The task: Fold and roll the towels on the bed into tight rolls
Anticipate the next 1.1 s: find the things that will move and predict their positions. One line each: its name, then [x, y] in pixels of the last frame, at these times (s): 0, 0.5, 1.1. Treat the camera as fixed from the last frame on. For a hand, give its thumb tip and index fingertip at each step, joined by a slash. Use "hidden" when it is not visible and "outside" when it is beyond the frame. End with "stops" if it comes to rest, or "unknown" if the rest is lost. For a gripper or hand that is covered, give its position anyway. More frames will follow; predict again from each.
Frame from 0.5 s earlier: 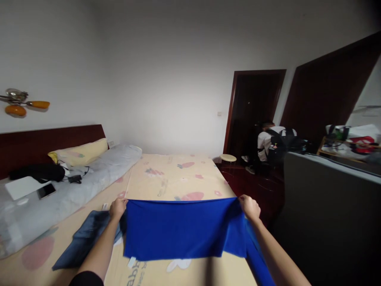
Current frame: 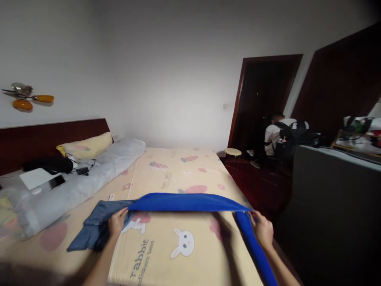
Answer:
bright blue towel: [188, 203] [183, 244] [183, 249]
left hand: [126, 211]/[127, 209] [107, 261]/[112, 263] [106, 266]/[107, 267]
right hand: [249, 213]/[248, 213] [257, 280]/[255, 282] [256, 285]/[253, 279]

